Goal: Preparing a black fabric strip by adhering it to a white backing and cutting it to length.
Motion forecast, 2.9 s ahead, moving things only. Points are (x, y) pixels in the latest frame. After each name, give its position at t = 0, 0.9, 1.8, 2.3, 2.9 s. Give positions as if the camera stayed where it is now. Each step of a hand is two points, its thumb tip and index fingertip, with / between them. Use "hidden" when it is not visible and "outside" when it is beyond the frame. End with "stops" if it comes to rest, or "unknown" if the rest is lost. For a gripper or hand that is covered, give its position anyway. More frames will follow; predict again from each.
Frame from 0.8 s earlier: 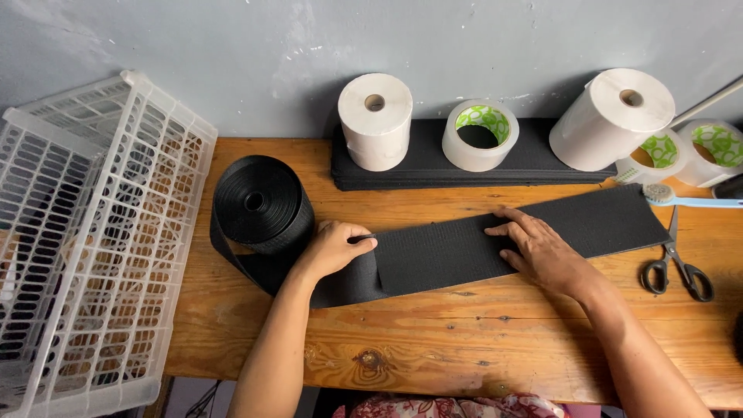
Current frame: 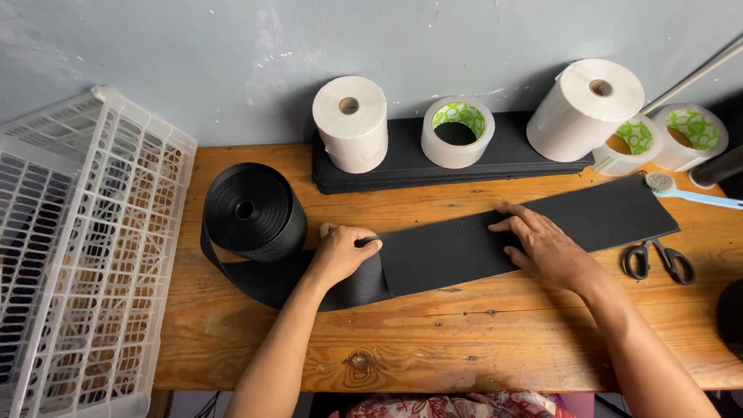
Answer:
black fabric strip with logo: (534, 236) (580, 233) stops
roll of black fabric webbing: (254, 218) (279, 212) stops
left hand: (379, 243)/(380, 241) (423, 236)/(421, 237) stops
right hand: (506, 250)/(496, 232) (556, 249)/(541, 226) (454, 277)/(443, 238) (441, 287)/(432, 244) (443, 288)/(432, 244)

